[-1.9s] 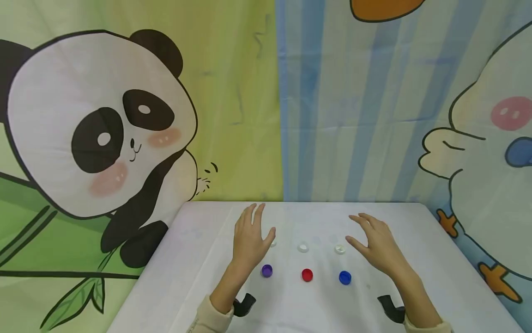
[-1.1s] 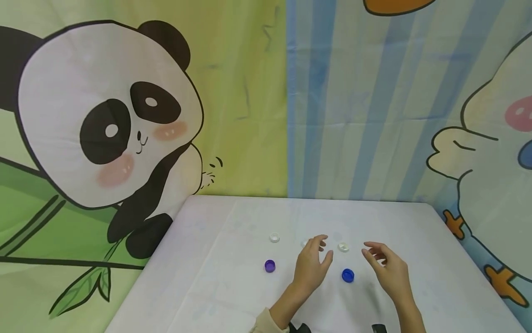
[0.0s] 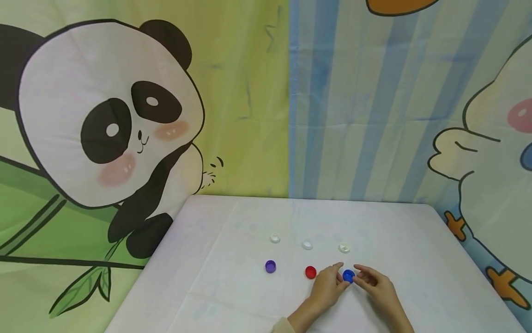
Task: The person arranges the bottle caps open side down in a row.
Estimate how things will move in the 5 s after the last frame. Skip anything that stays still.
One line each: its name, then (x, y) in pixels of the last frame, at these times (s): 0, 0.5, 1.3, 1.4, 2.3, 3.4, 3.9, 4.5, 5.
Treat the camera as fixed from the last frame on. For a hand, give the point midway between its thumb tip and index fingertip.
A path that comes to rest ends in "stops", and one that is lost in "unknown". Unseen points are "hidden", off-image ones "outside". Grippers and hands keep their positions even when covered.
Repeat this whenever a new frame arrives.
blue bottle cap: (348, 276) (349, 275) (350, 270) (350, 269) (348, 260) (339, 261) (338, 262) (334, 258) (337, 258)
left hand: (345, 274) (347, 276) (348, 272) (348, 270) (346, 262) (333, 263) stops
right hand: (354, 274) (351, 277) (352, 273) (352, 271) (351, 263) (342, 265) (340, 266) (338, 264) (340, 267)

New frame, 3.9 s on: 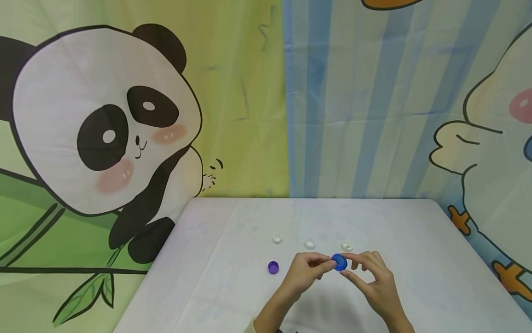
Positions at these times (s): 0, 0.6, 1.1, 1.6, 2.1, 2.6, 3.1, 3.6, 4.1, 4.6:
blue bottle cap: (339, 263) (335, 259) (338, 259) (341, 265) (342, 265) (341, 263) (340, 261) (350, 260) (354, 267) (354, 271)
left hand: (334, 264) (330, 261) (332, 261) (336, 267) (335, 266) (334, 265) (336, 265) (347, 262) (351, 268) (351, 272)
right hand: (342, 266) (340, 263) (343, 267) (344, 266) (344, 267) (344, 266) (344, 265) (354, 263) (357, 270) (355, 275)

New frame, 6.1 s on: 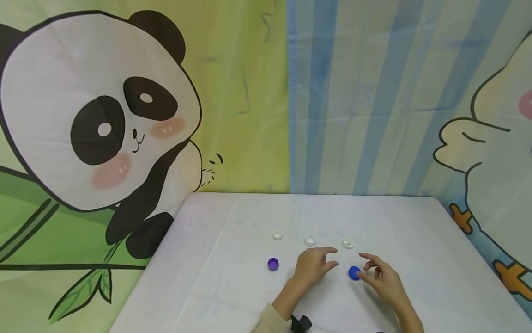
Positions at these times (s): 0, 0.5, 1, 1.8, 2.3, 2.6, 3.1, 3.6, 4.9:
red bottle cap: (313, 269) (313, 269) (313, 269) (315, 268) (315, 270) (314, 266) (316, 256) (317, 258) (317, 261)
left hand: (336, 258) (311, 253) (309, 265) (310, 269) (310, 270) (309, 268) (310, 257) (310, 259) (309, 262)
right hand: (357, 265) (333, 258) (318, 265) (315, 271) (315, 271) (314, 268) (317, 258) (319, 262) (319, 265)

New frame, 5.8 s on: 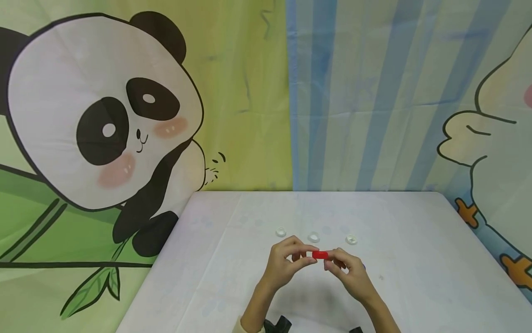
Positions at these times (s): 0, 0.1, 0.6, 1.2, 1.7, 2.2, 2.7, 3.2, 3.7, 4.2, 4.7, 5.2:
red bottle cap: (320, 254) (321, 255) (321, 260) (324, 258) (321, 256) (318, 252) (319, 257) (319, 262) stops
left hand: (314, 257) (314, 258) (316, 262) (318, 261) (317, 256) (315, 255) (316, 260) (316, 265) (314, 266) (314, 266) (293, 253) (270, 255)
right hand: (322, 263) (323, 262) (324, 261) (325, 260) (324, 259) (321, 256) (320, 260) (319, 265) (318, 267) (319, 267) (311, 254) (285, 252)

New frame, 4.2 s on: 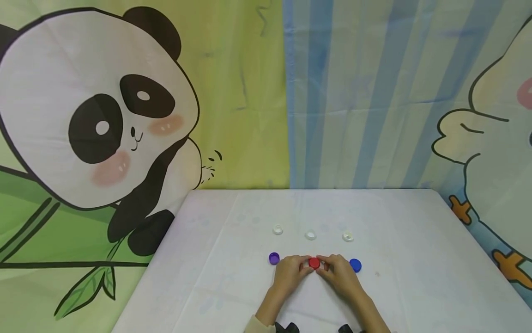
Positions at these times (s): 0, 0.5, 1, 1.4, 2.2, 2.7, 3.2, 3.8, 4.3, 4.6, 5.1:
purple bottle cap: (274, 258) (274, 258) (274, 258) (274, 258) (274, 257) (283, 247) (297, 247) (302, 248) stops
left hand: (311, 264) (290, 251) (266, 253) (267, 257) (270, 259) (278, 250) (292, 250) (292, 244) (296, 253) stops
right hand: (316, 265) (308, 252) (282, 250) (275, 257) (274, 259) (283, 250) (299, 250) (305, 253) (304, 256) (304, 256) (306, 252)

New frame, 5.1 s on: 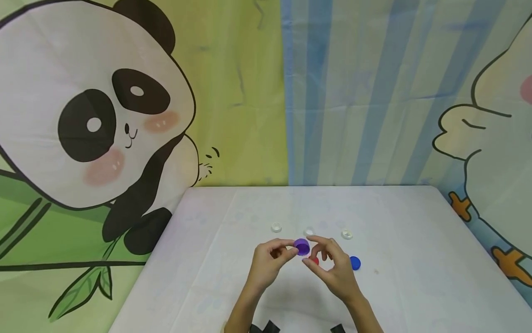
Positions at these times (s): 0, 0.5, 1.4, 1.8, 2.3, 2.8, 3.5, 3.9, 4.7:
purple bottle cap: (302, 247) (304, 249) (307, 254) (306, 254) (302, 254) (288, 250) (272, 252) (273, 255) (273, 257)
left hand: (297, 250) (297, 253) (300, 257) (299, 257) (297, 256) (283, 254) (267, 255) stops
right hand: (305, 252) (308, 254) (308, 255) (306, 257) (303, 256) (289, 253) (272, 255) (273, 258) (277, 251)

